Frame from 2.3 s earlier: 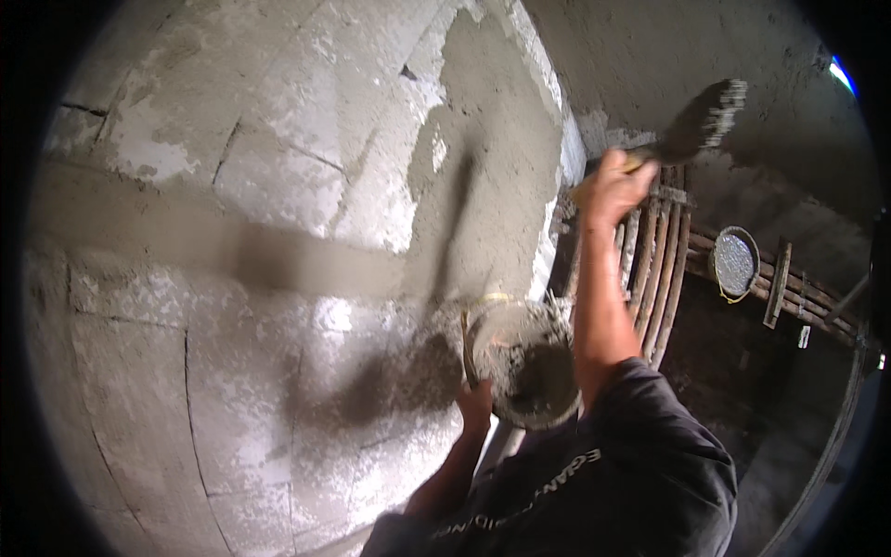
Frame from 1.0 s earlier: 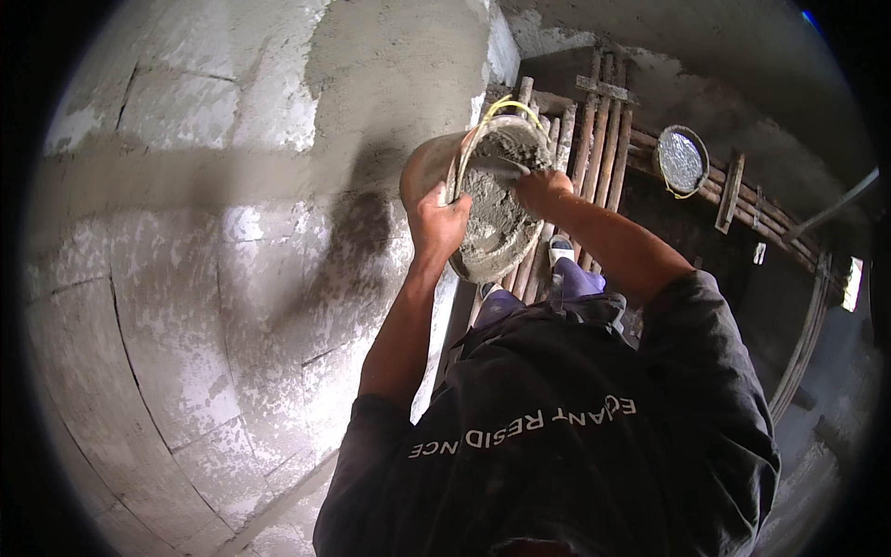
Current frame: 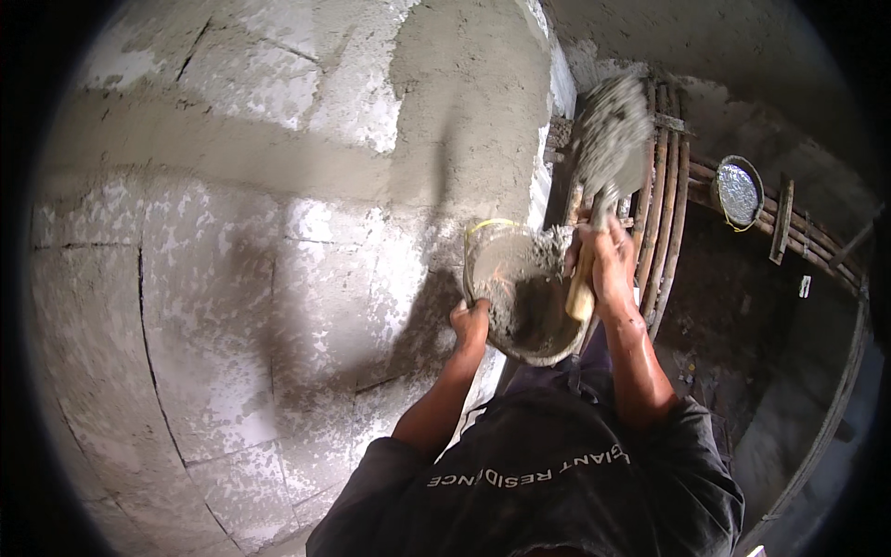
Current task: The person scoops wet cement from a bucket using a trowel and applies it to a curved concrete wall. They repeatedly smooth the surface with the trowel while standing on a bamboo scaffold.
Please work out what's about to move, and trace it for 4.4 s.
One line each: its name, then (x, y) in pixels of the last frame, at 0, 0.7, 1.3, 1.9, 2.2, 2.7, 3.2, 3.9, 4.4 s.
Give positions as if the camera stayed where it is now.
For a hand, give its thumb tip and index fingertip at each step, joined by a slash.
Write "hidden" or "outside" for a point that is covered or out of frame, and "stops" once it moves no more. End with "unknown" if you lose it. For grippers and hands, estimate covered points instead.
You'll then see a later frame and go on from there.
pointed trowel with wooden handle: (606, 174) (451, 217) (378, 213) (492, 184) (514, 281) (497, 264) (513, 293) (558, 267) (520, 303)
cement bucket with yellow handle: (526, 292) (509, 324) (500, 329) (502, 302) (499, 292) (502, 278) (504, 282) (522, 272) (538, 273)
left hand: (483, 299)/(481, 299) (468, 337)/(466, 336) (462, 333)/(457, 333) (459, 314)/(451, 307) (457, 294)/(458, 290) (452, 277)/(453, 268) (466, 275)/(465, 277) (490, 274)/(482, 278) (492, 274)/(491, 273)
right hand: (585, 227)/(580, 222) (431, 265)/(437, 260) (371, 252)/(366, 249) (505, 271)/(513, 244) (535, 324)/(545, 319) (526, 310)/(532, 302) (529, 325)/(536, 314) (578, 313)/(586, 307) (536, 343)/(531, 341)

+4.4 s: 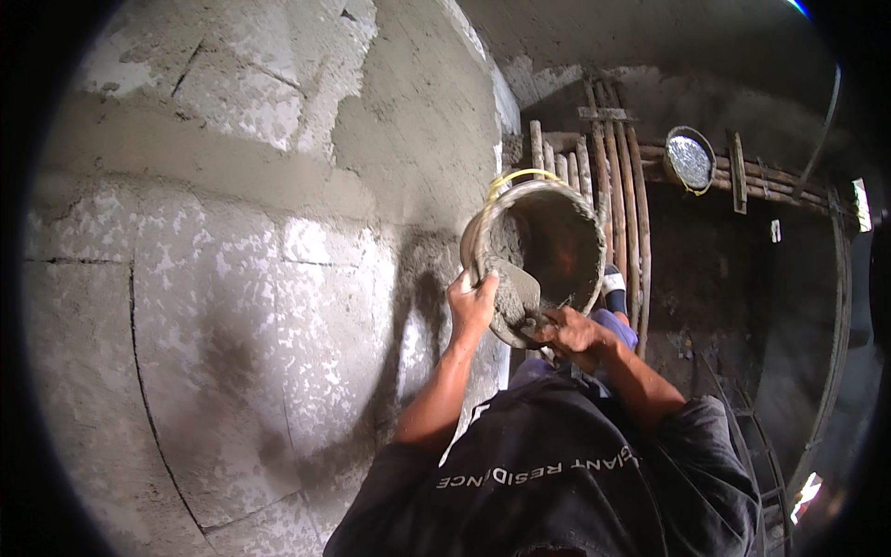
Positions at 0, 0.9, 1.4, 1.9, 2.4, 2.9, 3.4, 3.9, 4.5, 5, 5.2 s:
pointed trowel with wooden handle: (521, 299) (380, 216) (518, 193) (421, 132) (378, 162) (510, 55) (511, 204) (533, 204) (530, 156) (549, 220) (565, 157)
cement bucket with yellow handle: (535, 260) (508, 320) (504, 298) (488, 330) (497, 345) (498, 331) (506, 272) (525, 183) (522, 164) (527, 187) (514, 228)
left hand: (491, 271)/(490, 272) (468, 340)/(459, 333) (467, 318)/(465, 315) (463, 345)/(452, 346) (466, 354)/(454, 353) (477, 346)/(467, 343) (470, 297)/(459, 299) (486, 195)/(481, 197) (495, 168)/(490, 178) (494, 206)/(489, 210) (481, 241)/(474, 252)
right hand: (547, 333)/(540, 333) (401, 258)/(406, 233) (531, 236)/(537, 236) (399, 152)/(400, 168) (371, 194)/(375, 200) (462, 106)/(473, 109) (574, 272)/(564, 257) (567, 222)/(560, 208) (569, 196)/(568, 188) (582, 237)/(572, 248) (595, 183)/(580, 188)

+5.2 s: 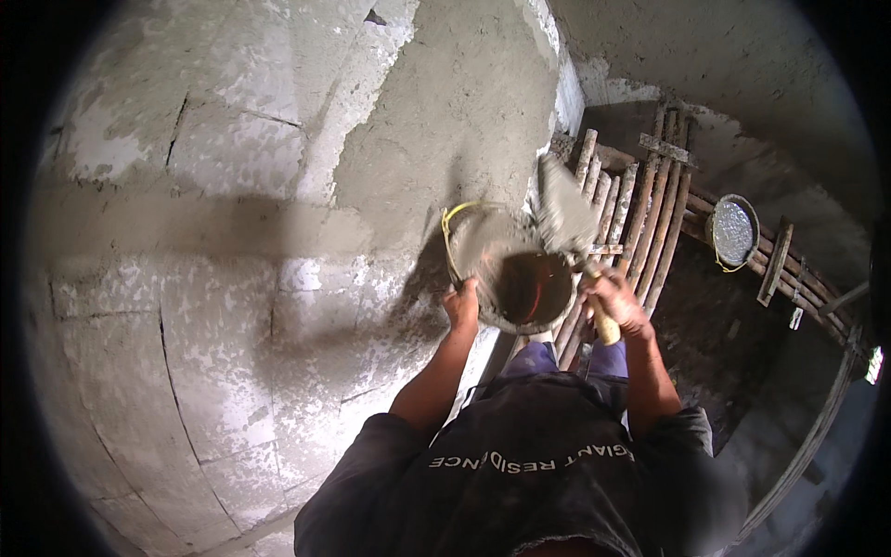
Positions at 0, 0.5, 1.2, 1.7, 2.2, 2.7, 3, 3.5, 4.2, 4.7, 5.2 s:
pointed trowel with wooden handle: (574, 234) (465, 174) (593, 220) (608, 228) (572, 284) (763, 112) (551, 115) (717, 262) (690, 383) (649, 359) (702, 298)
cement bucket with yellow handle: (510, 270) (495, 316) (534, 250) (553, 247) (561, 232) (522, 261) (530, 240) (644, 266) hidden hidden hidden
left hand: (473, 276)/(467, 279) (462, 314)/(455, 314) (537, 233)/(526, 231) (566, 229)/(557, 222) (537, 220)/(528, 216) (483, 268)/(478, 269) (499, 241)/(492, 245) (581, 269)/(575, 235) (524, 239)/(515, 231) (523, 246)/(515, 242) (540, 207)/(530, 205)
right hand: (588, 277)/(578, 267) (457, 223)/(461, 217) (616, 267)/(624, 257) (625, 272)/(628, 268) (598, 314)/(586, 318) (716, 126)/(715, 130) (545, 176)/(556, 174) (657, 255)/(656, 260) (658, 383)/(656, 388) (619, 373)/(619, 380) (681, 326)/(683, 329)

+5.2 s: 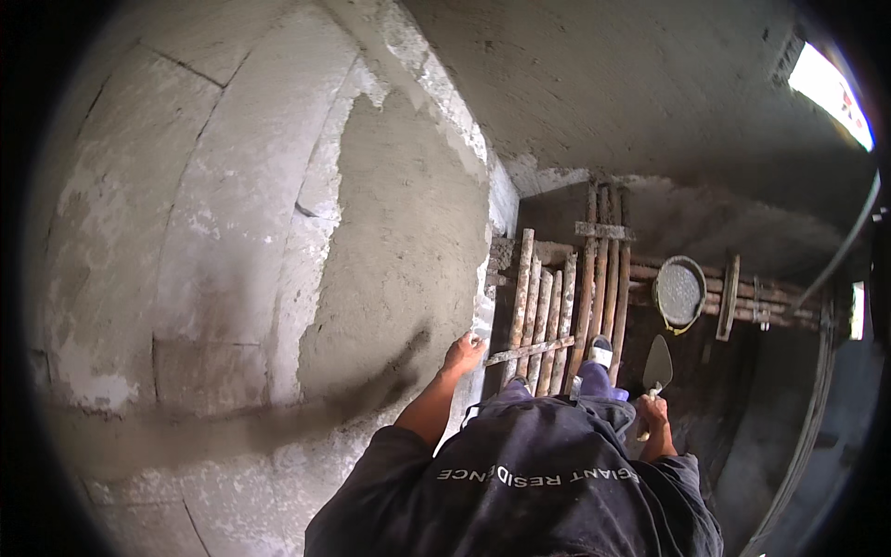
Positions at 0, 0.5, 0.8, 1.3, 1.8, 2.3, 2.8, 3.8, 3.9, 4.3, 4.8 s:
pointed trowel with wooden handle: (656, 373) (667, 312) (659, 337) (646, 336) (661, 322) (643, 289) (606, 253) (616, 304) (622, 298) (620, 312) (620, 315)
cement bucket with yellow handle: (679, 291) (679, 291) (679, 291) (679, 291) (677, 290) (648, 288) (614, 293) stops
left hand: (487, 343)/(477, 340) (467, 380)/(457, 384) (463, 402)/(457, 409) (519, 388)/(509, 383) (537, 401)/(522, 388) (536, 407)/(518, 397) (541, 411)/(522, 401) (532, 407)/(517, 395) (531, 409)/(517, 395) (526, 406)/(511, 394) (521, 419)/(507, 407)
right hand: (639, 404)/(642, 405) (660, 341)/(661, 344) (649, 368)/(654, 375) (662, 355)/(660, 355) (678, 336)/(678, 334) (668, 302)/(669, 299) (627, 278)/(628, 274) (611, 329)/(613, 333) (619, 330)/(626, 328) stops

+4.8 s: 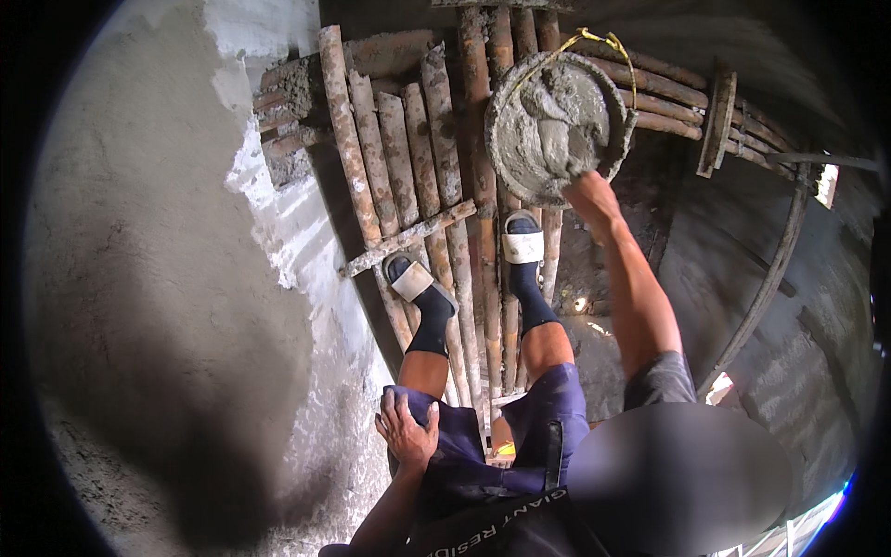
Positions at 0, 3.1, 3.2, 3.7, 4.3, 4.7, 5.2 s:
pointed trowel with wooden handle: (564, 156) (618, 142) hidden hidden hidden hidden hidden
right hand: (575, 195)/(582, 195) (602, 221)/(574, 211) (671, 85)/(631, 56) unknown

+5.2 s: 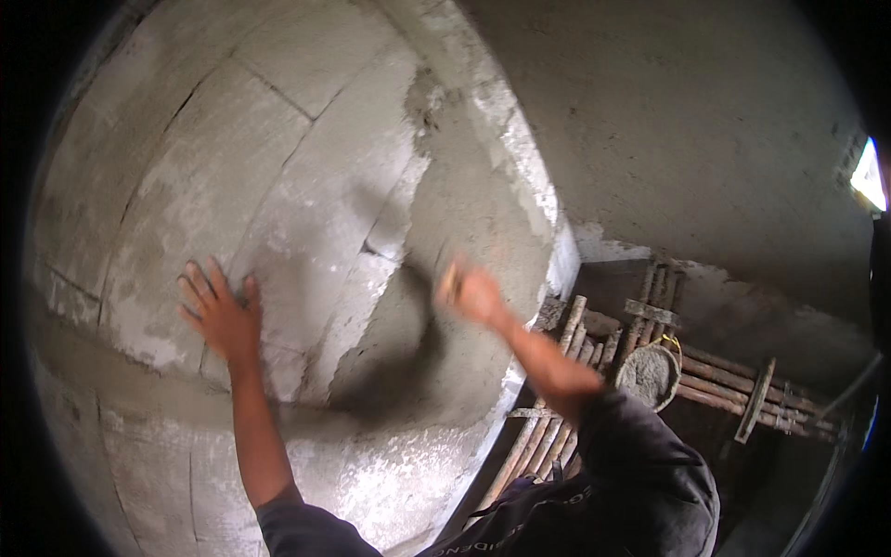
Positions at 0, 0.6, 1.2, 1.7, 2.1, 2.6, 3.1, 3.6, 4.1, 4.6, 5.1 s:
pointed trowel with wooden handle: (451, 265) (642, 411) (660, 424) (641, 385) (645, 380) (630, 326) (392, 257) (644, 405) (634, 387) (636, 380) (658, 332)
right hand: (459, 273)/(463, 259) (618, 435)/(627, 436) (652, 446)/(658, 449) (628, 406)/(629, 410) (632, 409)/(633, 413) (620, 362)/(610, 349) (417, 294)/(425, 283) (629, 432)/(636, 433) (621, 402)/(620, 407) (620, 410)/(618, 408) (584, 350)/(602, 339)

